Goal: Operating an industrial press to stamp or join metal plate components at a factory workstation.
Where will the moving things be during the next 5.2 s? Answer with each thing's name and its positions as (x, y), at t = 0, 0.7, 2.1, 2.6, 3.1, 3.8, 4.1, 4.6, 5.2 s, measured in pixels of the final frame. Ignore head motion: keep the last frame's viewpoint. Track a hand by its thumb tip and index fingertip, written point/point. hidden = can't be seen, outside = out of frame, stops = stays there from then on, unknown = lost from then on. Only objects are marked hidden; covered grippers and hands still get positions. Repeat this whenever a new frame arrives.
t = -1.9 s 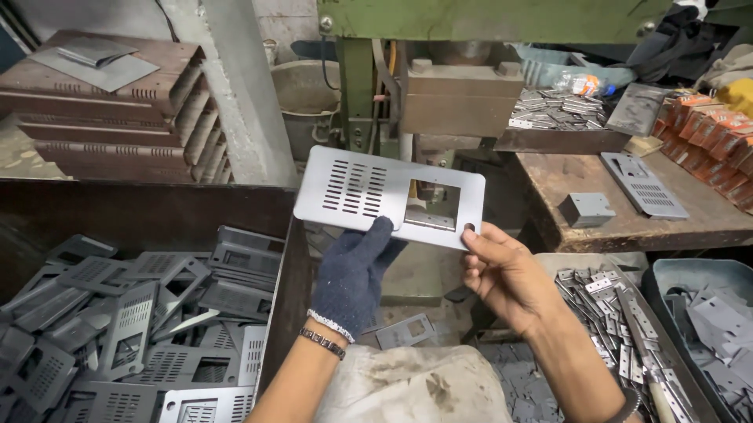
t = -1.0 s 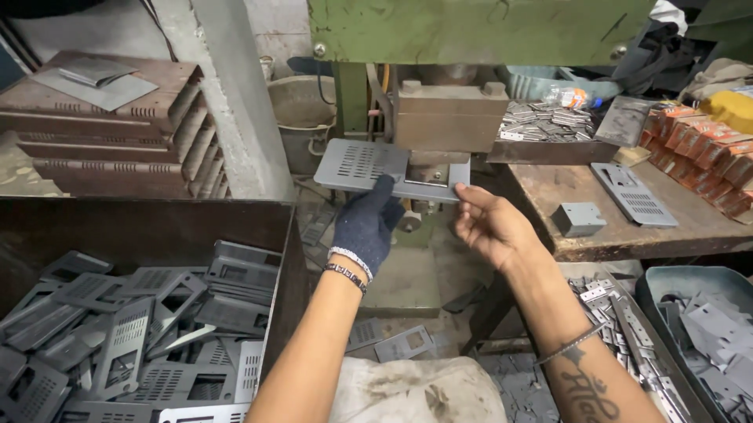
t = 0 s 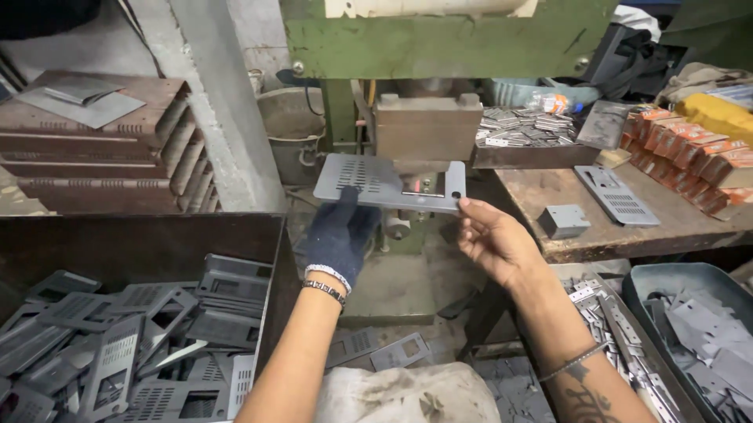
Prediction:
grey vented metal panel: (391, 184) (390, 188) (375, 329) (392, 323) (410, 316) (433, 281) (430, 289) stops
small steel hinge: (424, 194) (427, 195) hidden hidden (393, 335) (405, 300) (402, 306) (396, 303) (397, 300)
small square metal plate: (567, 215) (567, 215) (567, 215) (578, 214) (498, 221) (426, 303) (424, 311) (416, 314) (418, 309)
left hand: (347, 192)/(350, 193) (359, 191)/(367, 186) (308, 299)/(305, 280) unknown
right hand: (466, 202)/(465, 205) (469, 206)/(466, 207) (574, 223)/(612, 216) (577, 224)/(614, 214) (513, 237)/(545, 209) (455, 279)/(448, 274) (448, 299)/(449, 284) (438, 311)/(447, 295) (442, 308)/(449, 290)

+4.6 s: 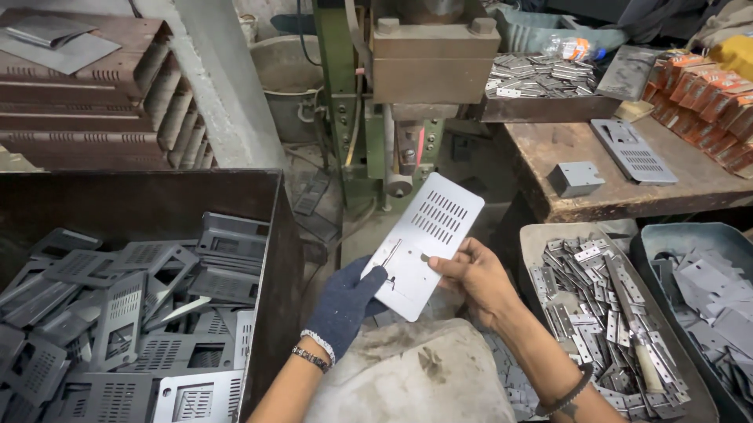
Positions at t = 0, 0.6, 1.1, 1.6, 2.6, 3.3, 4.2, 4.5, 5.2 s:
grey vented metal panel: (424, 244) (424, 240) (424, 239) (425, 238) (448, 220) (418, 153) (419, 146) (419, 142) (419, 136)
small steel hinge: (391, 254) (391, 251) (391, 250) (393, 249) (414, 231) (395, 155) (397, 153) stops
small square metal plate: (412, 266) (414, 261) (414, 262) (416, 262) (438, 244) (423, 167) (423, 161) (423, 158) (423, 154)
left hand: (380, 272)/(387, 260) (382, 270)/(388, 259) (380, 270)/(387, 259) (381, 269)/(387, 258) (404, 254)/(390, 235) (395, 173)/(396, 173) (401, 187)/(399, 164) stops
right hand: (434, 261)/(443, 246) (437, 258)/(445, 241) (436, 257)/(446, 239) (439, 254)/(447, 238) (464, 238)/(471, 216) (445, 143)/(442, 137) (443, 137)/(444, 132) (445, 134)/(442, 129) (442, 133)/(450, 128)

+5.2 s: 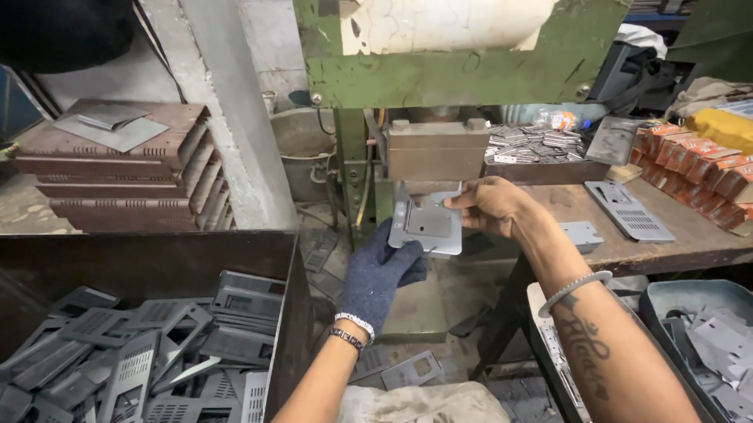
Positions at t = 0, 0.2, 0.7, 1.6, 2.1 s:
grey vented metal panel: (427, 204) (427, 208) (428, 207) (429, 212) (428, 222)
right hand: (447, 201)/(455, 197) (447, 200)/(449, 197) (448, 200)/(451, 197) (453, 197)/(453, 194) (457, 188)/(458, 188)

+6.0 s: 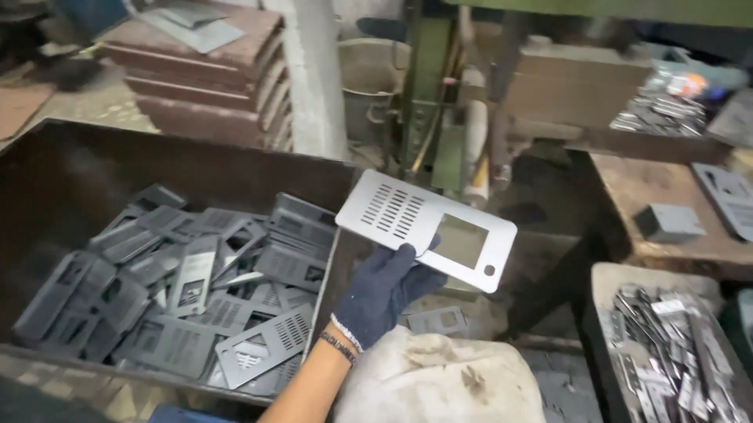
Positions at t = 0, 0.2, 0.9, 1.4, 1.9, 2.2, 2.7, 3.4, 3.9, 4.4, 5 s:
grey vented metal panel: (426, 229) (451, 238) (494, 244) (480, 240) (470, 229) (467, 218) (473, 212) (470, 213) (472, 202) (478, 151) (473, 153)
small steel hinge: hidden hidden (566, 270) (518, 270) (505, 258) (502, 245) (507, 244) (508, 243) (512, 230) (515, 171) (515, 168)
left hand: (407, 246)/(425, 231) (440, 265)/(449, 247) (488, 279)/(494, 270) (475, 276)/(480, 263) (466, 261)/(469, 245) (463, 248)/(464, 231) (457, 238)/(462, 227) (456, 241)/(463, 231) (459, 233)/(463, 223) (470, 177)/(467, 170) (466, 166)/(459, 167)
right hand: (668, 416)/(676, 421) outside (588, 289)/(584, 275) (531, 281)/(530, 271) (542, 267)/(547, 243) (540, 271)/(532, 262) (551, 269)/(540, 257) (553, 265)/(540, 249) (560, 251)/(547, 240) (563, 185)/(561, 183) (555, 177)/(551, 177)

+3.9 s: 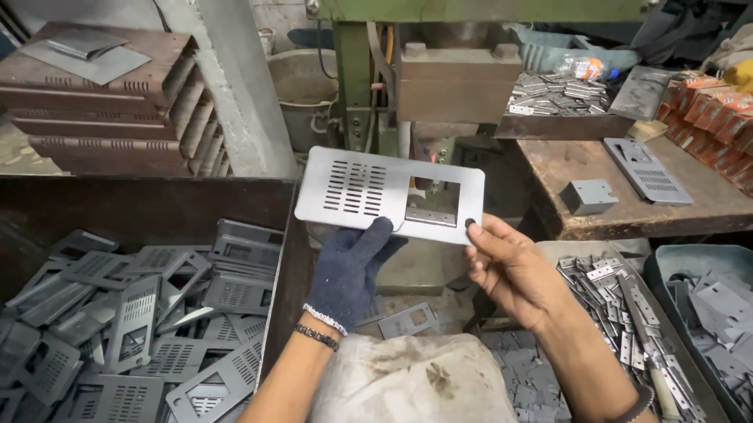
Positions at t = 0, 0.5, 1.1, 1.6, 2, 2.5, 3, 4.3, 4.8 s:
grey vented metal panel: (391, 195) (394, 145) (392, 147) (392, 145) (402, 150) (406, 148) (379, 146) hidden hidden
small steel hinge: (431, 216) (431, 160) (432, 157) (432, 157) (444, 159) (442, 158) (412, 155) hidden hidden
small square metal plate: (593, 192) (593, 192) (593, 192) (593, 192) (593, 192) (593, 192) (593, 192) (593, 192) (609, 182)
left hand: (380, 226)/(385, 216) (389, 171)/(387, 165) (385, 161)/(380, 163) (349, 158)/(354, 159) (361, 160)/(362, 160) (379, 159)/(380, 159) (349, 159)/(354, 164) unknown
right hand: (477, 229)/(466, 221) (475, 167)/(474, 166) (470, 160)/(467, 161) (473, 164)/(472, 166) (482, 164)/(481, 166) (490, 165)/(489, 166) (460, 162)/(459, 164) (589, 203)/(630, 193) (600, 198)/(633, 181)

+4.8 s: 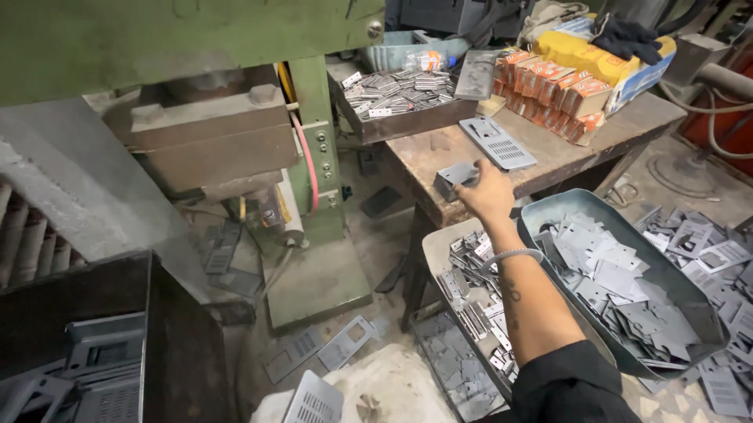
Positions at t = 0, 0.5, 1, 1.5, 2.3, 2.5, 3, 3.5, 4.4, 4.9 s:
grey vented metal panel: hidden (299, 378) (295, 296) (307, 297) (304, 298) (304, 297) (310, 295) (323, 276) (284, 230) (283, 230)
small steel hinge: hidden hidden (279, 321) (287, 326) (279, 326) (279, 325) (286, 324) (300, 305) (258, 232) (257, 235)
small square metal plate: (459, 173) (366, 243) (307, 321) (319, 323) (311, 325) (311, 324) (317, 323) (334, 306) (294, 228) (293, 227)
right hand: (456, 188)/(478, 167) (382, 268)/(390, 225) (325, 356)/(320, 297) (338, 295)/(336, 283) (327, 301)/(328, 291) (327, 301)/(327, 291) (335, 300)/(337, 287) (352, 280)/(351, 264) (305, 194)/(311, 194) (308, 195)/(316, 192)

